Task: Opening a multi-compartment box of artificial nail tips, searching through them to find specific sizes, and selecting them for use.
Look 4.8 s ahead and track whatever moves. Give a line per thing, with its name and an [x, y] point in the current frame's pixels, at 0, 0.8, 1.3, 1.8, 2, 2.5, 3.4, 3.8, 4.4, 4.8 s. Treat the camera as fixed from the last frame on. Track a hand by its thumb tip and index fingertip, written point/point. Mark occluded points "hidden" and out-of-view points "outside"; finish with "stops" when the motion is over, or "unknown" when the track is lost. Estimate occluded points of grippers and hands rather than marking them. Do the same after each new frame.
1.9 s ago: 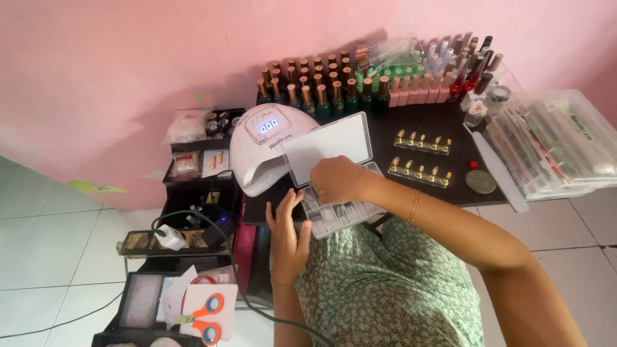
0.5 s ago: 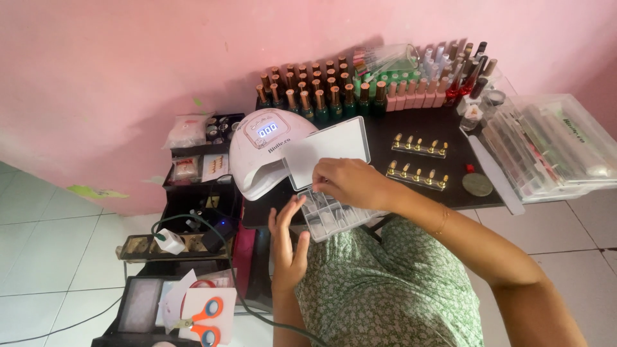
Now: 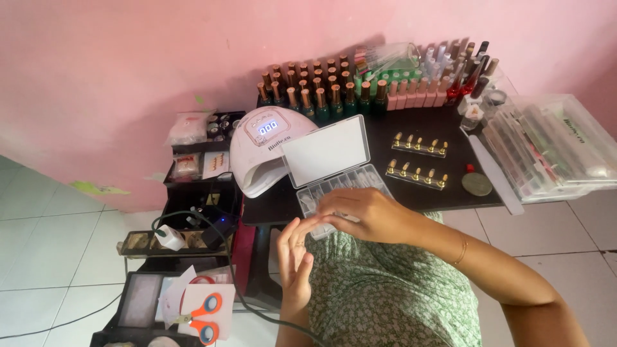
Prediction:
clear artificial nail tip: [319, 219] [361, 241] [367, 251] [366, 258] [363, 257] [365, 243] [420, 163] [418, 165] [418, 170] [418, 170]
left hand: [307, 253]/[298, 219] [361, 263]/[360, 262] [363, 272]/[366, 268] [358, 287]/[370, 276] [355, 289]/[367, 277] [356, 282]/[367, 267] [327, 231]/[331, 219] [325, 230]/[330, 217] [317, 225]/[315, 202] [317, 226]/[314, 203]
right hand: [324, 225]/[317, 217] [366, 241]/[363, 237] [369, 255]/[370, 253] [363, 262]/[376, 258] [360, 259]/[377, 253] [367, 247]/[373, 239] [423, 164]/[417, 160] [418, 166]/[414, 165] [411, 155]/[413, 150] [319, 200]/[321, 198]

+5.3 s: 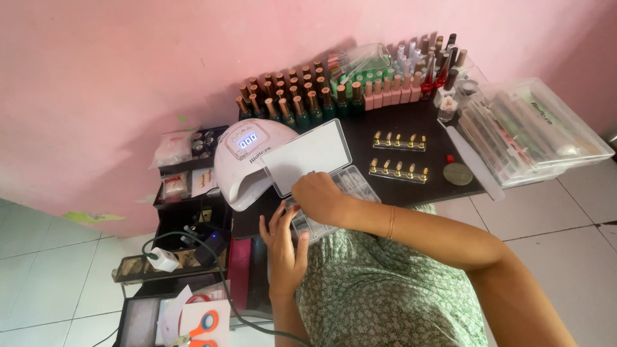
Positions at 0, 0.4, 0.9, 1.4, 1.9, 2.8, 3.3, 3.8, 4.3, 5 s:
clear artificial nail tip: hidden hidden hidden hidden [304, 197] [317, 206] [319, 208] [393, 131] [398, 136] [398, 136]
left hand: [304, 231]/[298, 208] [305, 231]/[299, 208] [305, 231]/[299, 209] [305, 232]/[300, 209] [308, 234]/[302, 210] [333, 239]/[325, 225] [332, 239]/[327, 224] [312, 234]/[312, 217] stops
right hand: [312, 197]/[312, 205] [309, 198]/[314, 206] [306, 201]/[316, 205] [312, 197]/[315, 204] [305, 198]/[305, 200] [316, 207]/[315, 205] [318, 210]/[320, 208] [391, 127]/[391, 128] [398, 131]/[397, 133] [398, 133]/[398, 136]

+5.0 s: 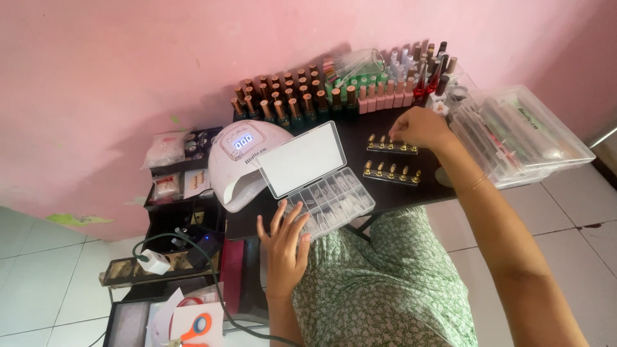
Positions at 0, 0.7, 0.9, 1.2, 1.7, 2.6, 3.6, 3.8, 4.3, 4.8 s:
clear artificial nail tip: hidden hidden hidden hidden hidden hidden [321, 183] [326, 202] [344, 242] [349, 243]
left hand: [308, 233]/[312, 217] [308, 233]/[312, 218] [308, 233]/[312, 218] [308, 233]/[312, 218] [307, 233]/[312, 218] [308, 233]/[312, 218] [308, 234]/[310, 215] [329, 244]/[318, 217] [384, 283]/[370, 256] [387, 287]/[372, 258]
right hand: [392, 134]/[391, 138] [340, 186]/[340, 190] [334, 184]/[341, 194] [334, 187]/[336, 192] [335, 175]/[338, 184] [328, 187]/[332, 194] [318, 182]/[324, 187] [327, 202]/[326, 203] [349, 244]/[344, 238] [352, 249]/[347, 238]

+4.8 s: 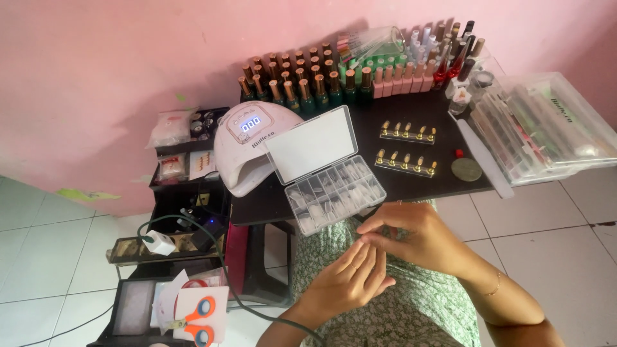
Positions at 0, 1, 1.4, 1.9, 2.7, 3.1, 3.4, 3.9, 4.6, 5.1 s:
clear artificial nail tip: [362, 237] [362, 251] [360, 253] [377, 234] [436, 129] stops
left hand: [396, 281]/[382, 251] [362, 258]/[367, 255] [362, 256]/[364, 259] [359, 253]/[365, 247] [306, 214]/[314, 206] [306, 213]/[312, 202] [307, 213]/[314, 202] [305, 213]/[311, 197] [307, 213]/[313, 197] [311, 215]/[313, 198]
right hand: [364, 242]/[359, 231] [366, 258]/[363, 252] [365, 261]/[363, 250] [379, 242]/[379, 229] [435, 132]/[434, 126] [433, 131]/[433, 128] [432, 133]/[432, 126] [337, 176]/[338, 179] [326, 181]/[332, 182] [331, 189]/[327, 184]

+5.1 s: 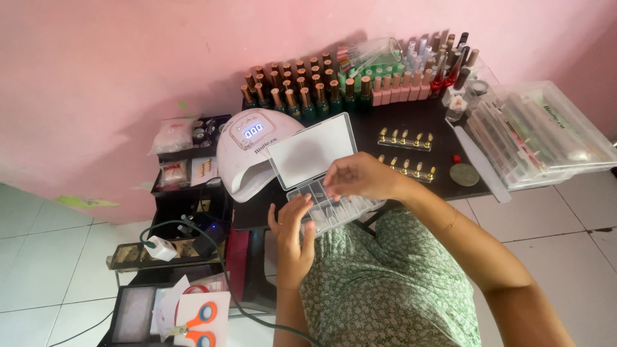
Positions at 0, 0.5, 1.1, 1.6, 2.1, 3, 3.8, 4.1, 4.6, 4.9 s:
clear artificial nail tip: [330, 192] [339, 214] [355, 253] [357, 260] [328, 179] hidden hidden hidden hidden hidden
clear artificial nail tip: hidden hidden hidden hidden hidden hidden hidden hidden [339, 180] [345, 206]
left hand: [312, 221]/[314, 204] [324, 235]/[326, 221] [387, 302]/[368, 273] [393, 308]/[373, 277] [388, 304]/[371, 280] [387, 302]/[371, 279] [383, 299]/[371, 281] [379, 296]/[369, 281] [377, 290]/[367, 278] [377, 274]/[363, 263]
right hand: [332, 195]/[327, 190] [344, 217]/[334, 212] [360, 254]/[352, 254] [362, 260]/[356, 260] [330, 181]/[329, 184] [348, 175]/[348, 182] [348, 176]/[347, 184] [337, 177]/[345, 187] [337, 175]/[343, 179] [351, 216]/[347, 213]

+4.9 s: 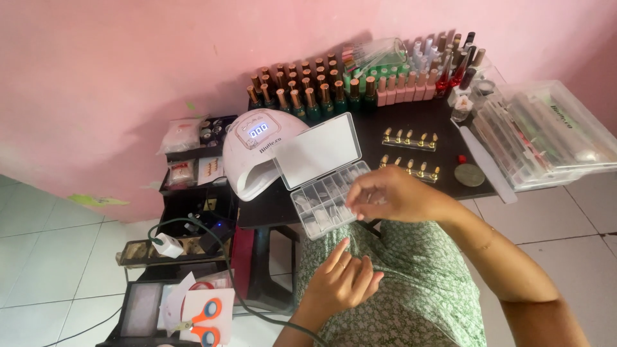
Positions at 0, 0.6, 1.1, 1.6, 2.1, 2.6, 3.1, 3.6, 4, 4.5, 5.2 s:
clear artificial nail tip: [349, 207] [367, 251] [366, 254] [369, 141] [383, 160] [397, 180] [412, 201] [443, 168] [436, 168] [436, 170] [445, 171]
left hand: [381, 275]/[368, 264] [396, 289]/[380, 270] [398, 293]/[380, 273] [314, 223]/[296, 200] [312, 217]/[287, 190] [317, 219]/[291, 194] [318, 226]/[307, 203] [322, 229]/[310, 206] [323, 229]/[311, 206] [324, 230]/[311, 206] [318, 232]/[316, 215]
right hand: [355, 217]/[351, 214] [369, 255]/[365, 251] [366, 259]/[361, 254] [373, 141]/[369, 143] [360, 132]/[356, 134] [385, 200]/[382, 194] [414, 206]/[411, 203] [448, 171]/[444, 167] [443, 165]/[434, 172] [440, 167]/[431, 173] [538, 179]/outside

